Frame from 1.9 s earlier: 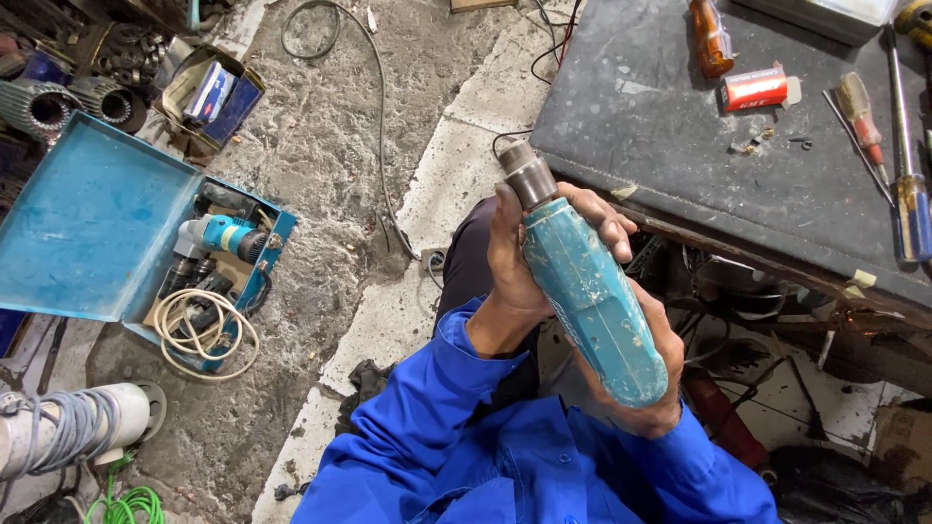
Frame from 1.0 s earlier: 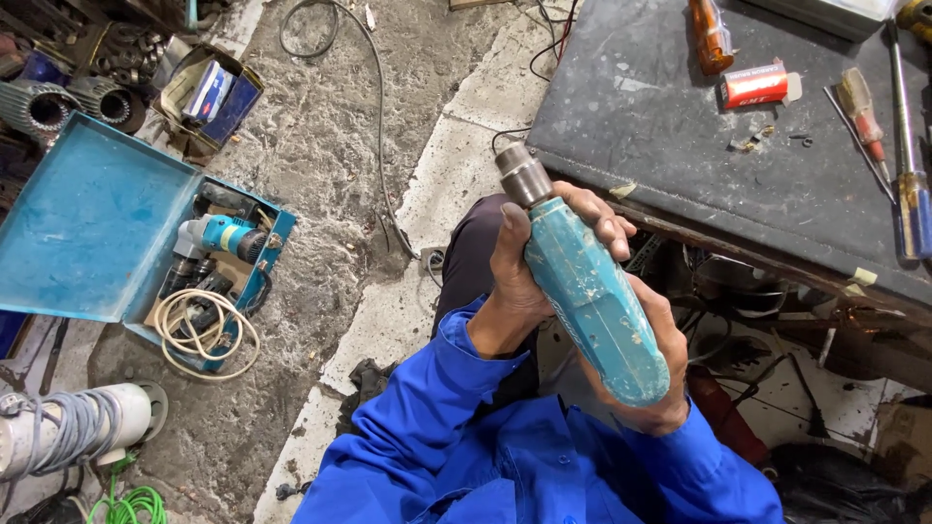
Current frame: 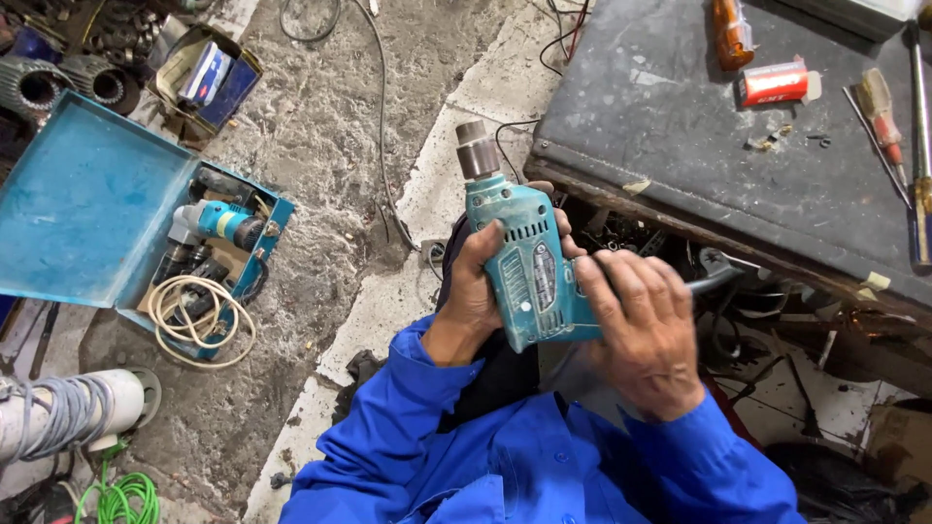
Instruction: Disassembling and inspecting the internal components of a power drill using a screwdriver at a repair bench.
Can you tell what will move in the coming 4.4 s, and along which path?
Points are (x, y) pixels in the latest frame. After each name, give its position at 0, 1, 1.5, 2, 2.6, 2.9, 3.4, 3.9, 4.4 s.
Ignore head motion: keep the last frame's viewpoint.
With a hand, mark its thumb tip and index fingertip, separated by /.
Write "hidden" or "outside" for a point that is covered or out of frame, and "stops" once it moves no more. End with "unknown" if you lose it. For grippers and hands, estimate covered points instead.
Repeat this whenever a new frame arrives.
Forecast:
teal corded power drill: (530, 269) (523, 266) (509, 250) (497, 270) (490, 285) (499, 287) (503, 296) (465, 303) (465, 291)
long screwdriver with blue and amber handle: (923, 157) outside hidden hidden (663, 347) (678, 352) (694, 362) (636, 337) (637, 318)
left hand: (494, 230)/(545, 186) (485, 242)/(531, 206) (472, 232)/(523, 200) (420, 234)/(509, 199) (441, 246)/(501, 222) (458, 254)/(513, 227) (480, 276)/(515, 242) (445, 277)/(476, 254) (453, 268)/(479, 245)
right hand: (610, 307)/(579, 258) outside unknown

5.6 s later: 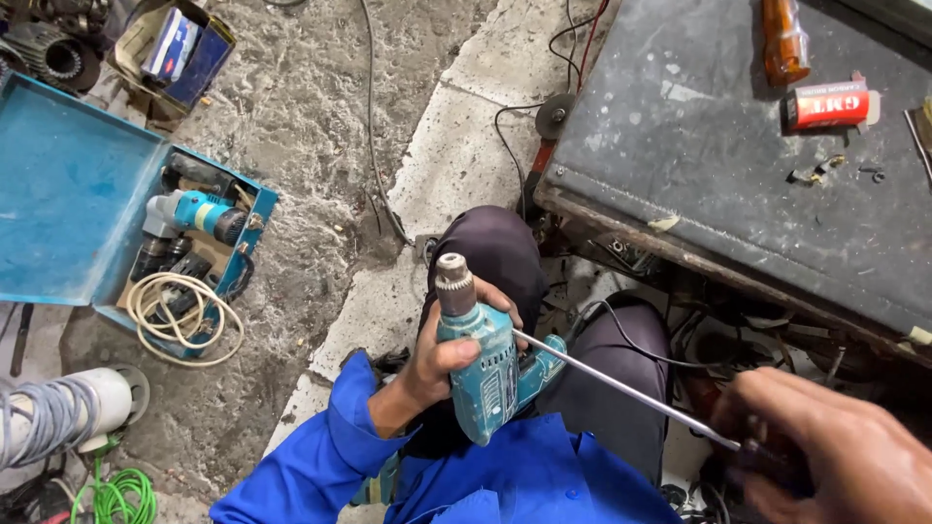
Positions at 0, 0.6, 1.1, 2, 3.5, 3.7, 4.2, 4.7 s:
long screwdriver with blue and amber handle: (696, 425) (692, 399) (709, 424) (711, 420) (692, 395) (706, 412) (701, 399) (706, 407)
right hand: (758, 483)/(732, 440) (708, 500)/(680, 394) (734, 458)/(723, 458) (758, 468)/(741, 446) (768, 421)/(687, 384) (708, 444)/(688, 402) (761, 441)/(706, 393) (704, 461)/(709, 410)

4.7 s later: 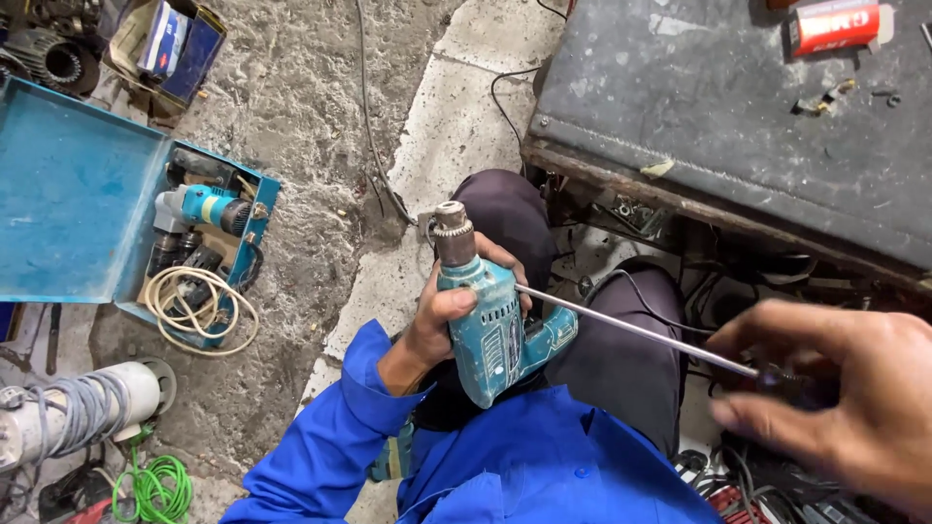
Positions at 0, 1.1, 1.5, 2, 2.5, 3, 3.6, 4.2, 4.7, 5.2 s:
long screwdriver with blue and amber handle: (711, 357) (693, 340) (688, 341) (697, 356) (679, 337) (702, 363) (684, 351) (733, 366) (683, 370) (705, 370)
left hand: (476, 298)/(510, 265) (477, 306)/(513, 269) (474, 288)/(506, 255) (474, 301)/(507, 265) (468, 285)/(500, 254) (482, 305)/(514, 268) (469, 282)/(503, 251) (453, 303)/(504, 269) (449, 280)/(513, 272) (476, 274)/(528, 281)
right hand: (709, 411)/(714, 361) (809, 394)/(721, 332) (699, 481)/(691, 326) (762, 416)/(735, 365) (770, 361)/(694, 329) (723, 414)/(695, 356) (767, 371)/(667, 336) outside/(717, 380) (768, 427)/(708, 372) (783, 404)/(707, 359)

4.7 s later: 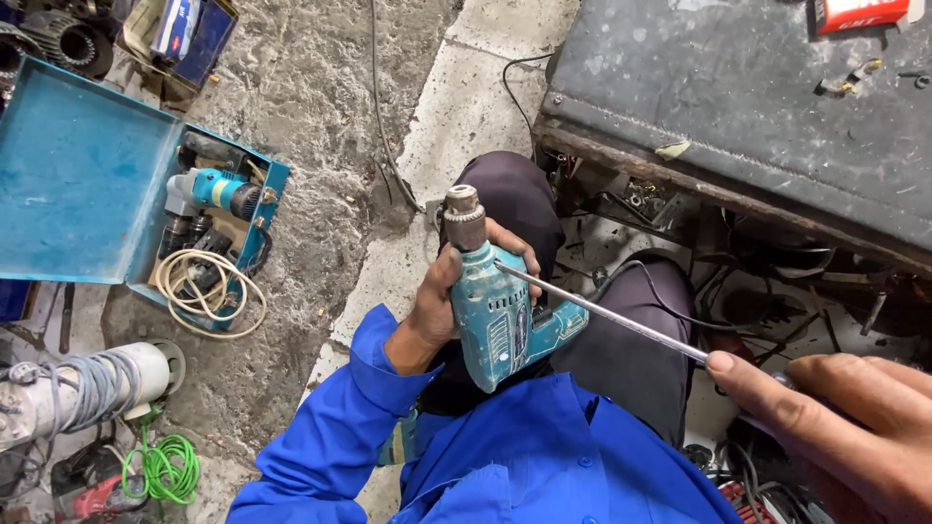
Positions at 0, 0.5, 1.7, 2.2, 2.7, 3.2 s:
long screwdriver with blue and amber handle: (692, 352) (715, 351) (693, 379) (687, 378) (687, 374) (667, 326)
left hand: (456, 257)/(521, 252) (484, 252)/(536, 262) (491, 252)/(530, 268) (507, 253)/(535, 268) (511, 252)/(538, 267) (443, 232)/(498, 248)
right hand: (778, 411)/(718, 354) (794, 386)/(717, 340) (775, 444)/(725, 385) (754, 408)/(700, 376) outside/(701, 362) (683, 387)/(669, 342)

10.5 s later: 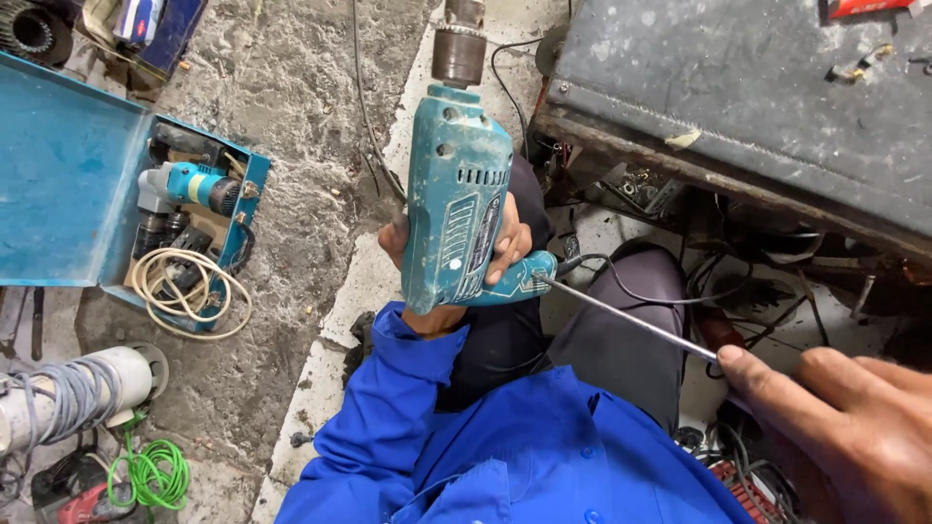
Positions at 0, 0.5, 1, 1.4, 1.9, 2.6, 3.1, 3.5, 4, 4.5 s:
teal corded power drill: (459, 204) (476, 224) (474, 227) (487, 226) (531, 258) (528, 263) (525, 274) (524, 274) (530, 276) (507, 278)
long screwdriver with blue and amber handle: (702, 352) (876, 212) outside outside hidden hidden hidden hidden hidden hidden
left hand: (391, 227)/(494, 210) (411, 216)/(509, 216) (405, 219)/(499, 232) (425, 229)/(532, 183) (557, 275)/(563, 176) (536, 259)/(557, 175) (525, 266)/(557, 198) (525, 266)/(554, 199) (476, 238)/(544, 181) (467, 242)/(517, 191)

